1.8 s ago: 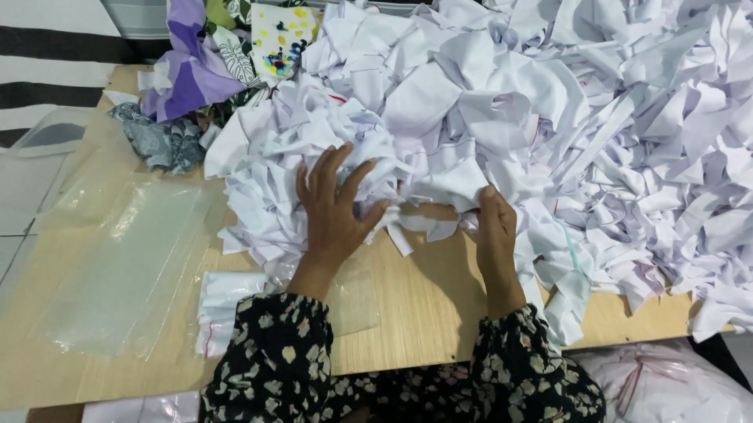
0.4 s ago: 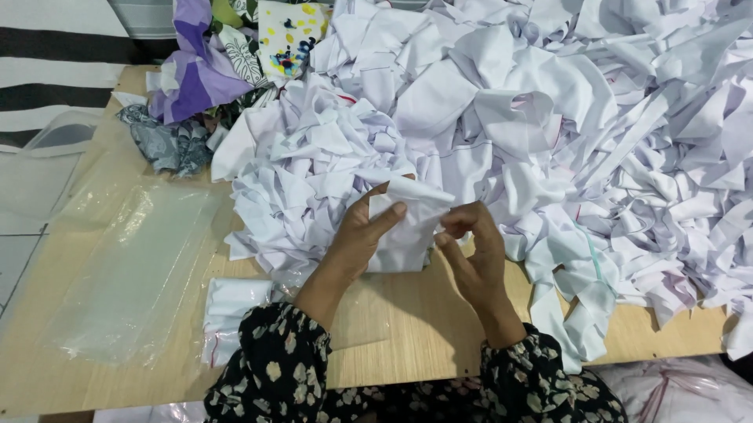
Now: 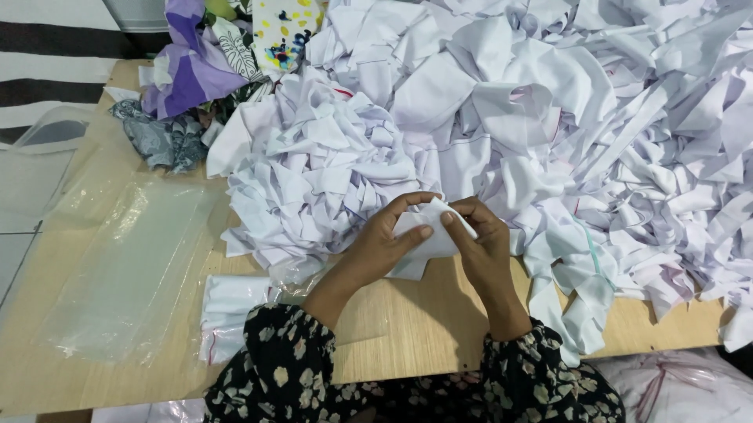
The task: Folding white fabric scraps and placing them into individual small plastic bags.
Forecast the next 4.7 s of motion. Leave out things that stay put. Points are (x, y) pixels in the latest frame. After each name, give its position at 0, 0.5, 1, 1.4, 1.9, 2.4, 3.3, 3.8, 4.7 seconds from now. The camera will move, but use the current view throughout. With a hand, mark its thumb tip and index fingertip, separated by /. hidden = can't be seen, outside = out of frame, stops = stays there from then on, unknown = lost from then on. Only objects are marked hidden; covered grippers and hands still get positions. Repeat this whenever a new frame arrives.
white rectangular fabric strip: (428, 230) (447, 234) (474, 258) (458, 327) (462, 339) (401, 323) (400, 325) (391, 329) (400, 322)
left hand: (430, 227)/(433, 194) (431, 252)/(437, 212) (420, 266)/(425, 236) (434, 358)/(408, 259) (378, 384)/(383, 359) (317, 322)/(315, 305) (315, 321)/(303, 324) (287, 327)/(283, 327) (330, 334)/(327, 323)
right hand: (441, 214)/(440, 217) (470, 201)/(472, 209) (481, 234)/(479, 244) (464, 320)/(455, 326) (551, 284)/(551, 280) (487, 299)/(497, 294) (484, 300)/(494, 290) (481, 300)/(492, 291) (439, 294)/(443, 289)

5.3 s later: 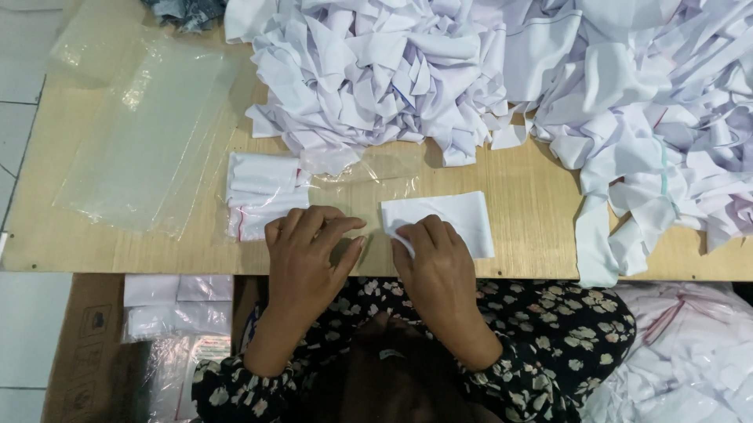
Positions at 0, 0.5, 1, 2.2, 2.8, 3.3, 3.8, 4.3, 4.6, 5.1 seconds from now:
white rectangular fabric strip: (440, 223) (451, 264) (458, 271) (464, 243) (462, 245) (485, 243) (497, 243) (496, 247) (491, 249) (489, 253)
left hand: (363, 234)/(361, 223) (436, 286)/(434, 214) (472, 280)/(467, 261) (431, 219)/(443, 207) (454, 242)/(454, 207) (468, 260)/(460, 205) (475, 298)/(475, 270) (475, 294)/(470, 285) (475, 297)/(465, 290) (478, 304)/(471, 295)
right hand: (397, 240)/(399, 232) (467, 243)/(458, 240) (497, 249)/(486, 246) (480, 243)/(471, 240) (477, 247)/(468, 246) (511, 228)/(511, 217) (531, 215)/(533, 213) (545, 198)/(528, 205) (514, 205)/(521, 206) (512, 210)/(518, 212)

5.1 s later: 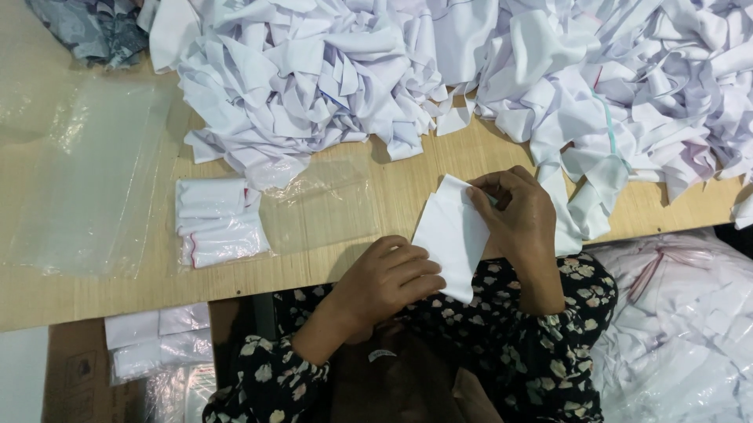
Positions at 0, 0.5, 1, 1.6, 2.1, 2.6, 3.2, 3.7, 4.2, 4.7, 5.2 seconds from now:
white rectangular fabric strip: (452, 236) (458, 231) (459, 229) (452, 238) (457, 242) (463, 236) (461, 228) (460, 227) (460, 233) (454, 244) (455, 217)
clear plastic bag with folded white fabric: (273, 214) (273, 214) (273, 214) (273, 214) (273, 214) (273, 214) (273, 214) (273, 214) (273, 214) (273, 214) (308, 227)
left hand: (444, 289)/(439, 281) (458, 274)/(452, 265) (454, 261)/(455, 234) (441, 243)/(446, 235) (453, 233)/(448, 234) (462, 282)/(453, 224) (443, 226)/(448, 192) (441, 237)/(443, 228) (444, 237)/(443, 222) (408, 242)/(391, 206) (405, 273)/(390, 255)
right hand: (470, 189)/(477, 190) (472, 191)/(478, 192) (474, 183)/(478, 180) (452, 248)/(458, 237) (449, 273)/(457, 256) (462, 258)/(465, 249) (468, 227)/(470, 213) (470, 235)/(471, 236) (470, 236)/(469, 217) (473, 252)/(472, 233) (475, 226)/(478, 210)

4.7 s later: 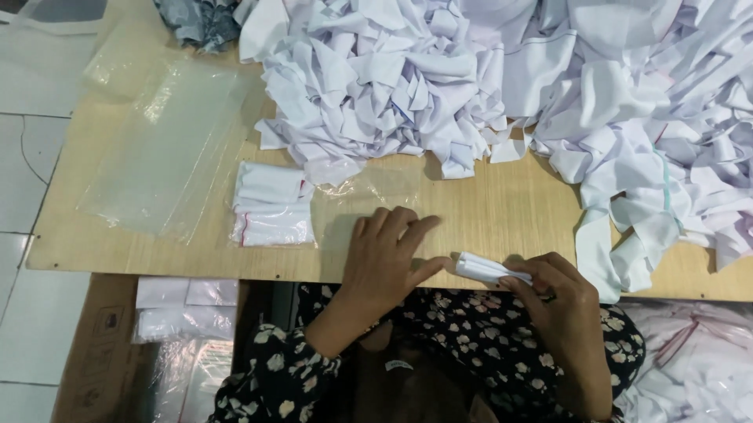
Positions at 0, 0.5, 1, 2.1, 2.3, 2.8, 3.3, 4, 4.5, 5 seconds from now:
white rectangular fabric strip: (488, 269) (486, 242) (468, 237) (359, 214) (350, 218) (326, 196) stops
clear plastic bag with folded white fabric: (322, 206) (353, 226) (349, 223) (339, 229) (335, 231) (320, 227) (331, 226) (329, 228) (306, 217) (301, 214)
left hand: (444, 258)/(434, 220) (439, 288)/(426, 268) (423, 255)/(421, 253) (423, 266)/(421, 256) (420, 267)/(416, 256) (415, 265)/(410, 258) (407, 263)/(405, 220) (343, 246)/(336, 221) (309, 232)/(301, 214) (387, 248)/(373, 198)
right hand: (506, 281)/(508, 262) (515, 255)/(520, 240) (497, 251)/(495, 242) (437, 242)/(439, 239) (433, 251)/(428, 236) (419, 264)/(406, 241) (435, 255)/(430, 240) (386, 265)/(388, 222) (379, 259)/(372, 219) (448, 228)/(447, 187)

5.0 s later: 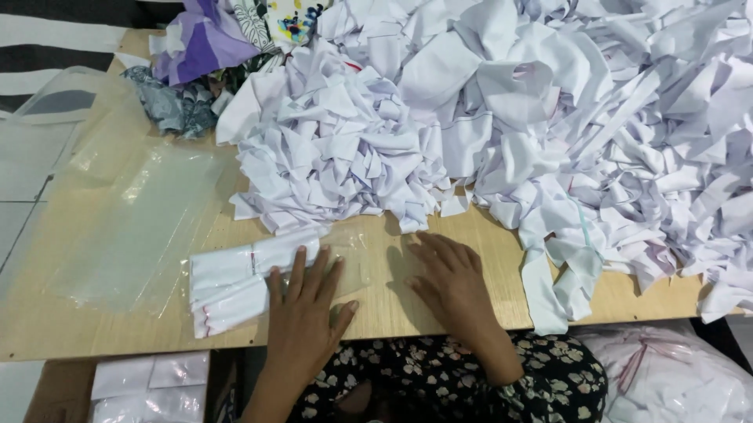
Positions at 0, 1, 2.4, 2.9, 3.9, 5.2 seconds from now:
long tapered white fabric scrap: hidden (449, 164) (441, 253) (428, 294) (389, 284) (377, 295)
left hand: (357, 304)/(341, 258) (440, 301)/(435, 258) (413, 320)/(435, 321) (432, 307)/(443, 294) (273, 251)/(267, 215) (282, 318)/(283, 318)
right hand: (410, 280)/(405, 243) (470, 188)/(475, 171) (447, 259)/(446, 255) (431, 326)/(431, 302) (503, 302)/(495, 300) (455, 310)/(455, 288)

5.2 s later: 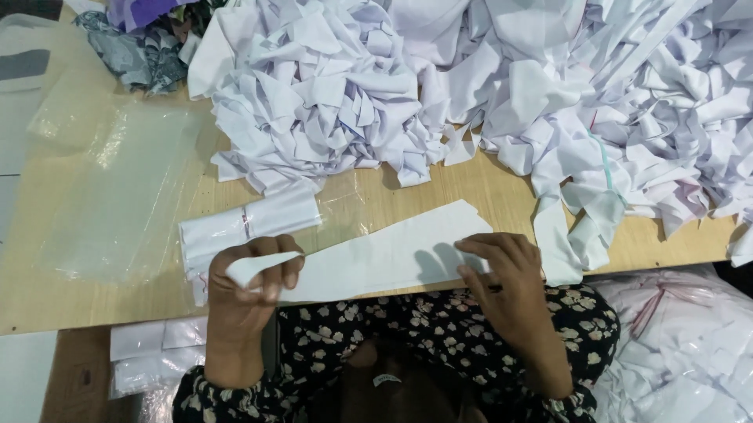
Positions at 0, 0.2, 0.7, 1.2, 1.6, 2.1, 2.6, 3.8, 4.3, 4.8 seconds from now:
long tapered white fabric scrap: (371, 258) (420, 247) (419, 241) (421, 241) (421, 251) (411, 256) (406, 253) stops
small white fabric scrap: hidden hidden hidden hidden hidden hidden hidden (421, 143) (525, 185) (561, 225)
left hand: (263, 291)/(265, 291) (372, 292)/(377, 266) (417, 283)/(438, 244) (408, 279)/(420, 239) (369, 260)/(379, 232) (343, 265)/(344, 233) (336, 269)/(339, 242) (422, 284)/(420, 232) stops
right hand: (459, 268)/(459, 245) (417, 303)/(412, 259) (411, 285)/(405, 253) (442, 263)/(438, 256) (478, 243)/(475, 238) (469, 249)/(471, 237) (461, 251)/(463, 234) (447, 178)/(451, 147) (584, 176)/(594, 161) (576, 233)/(575, 213)

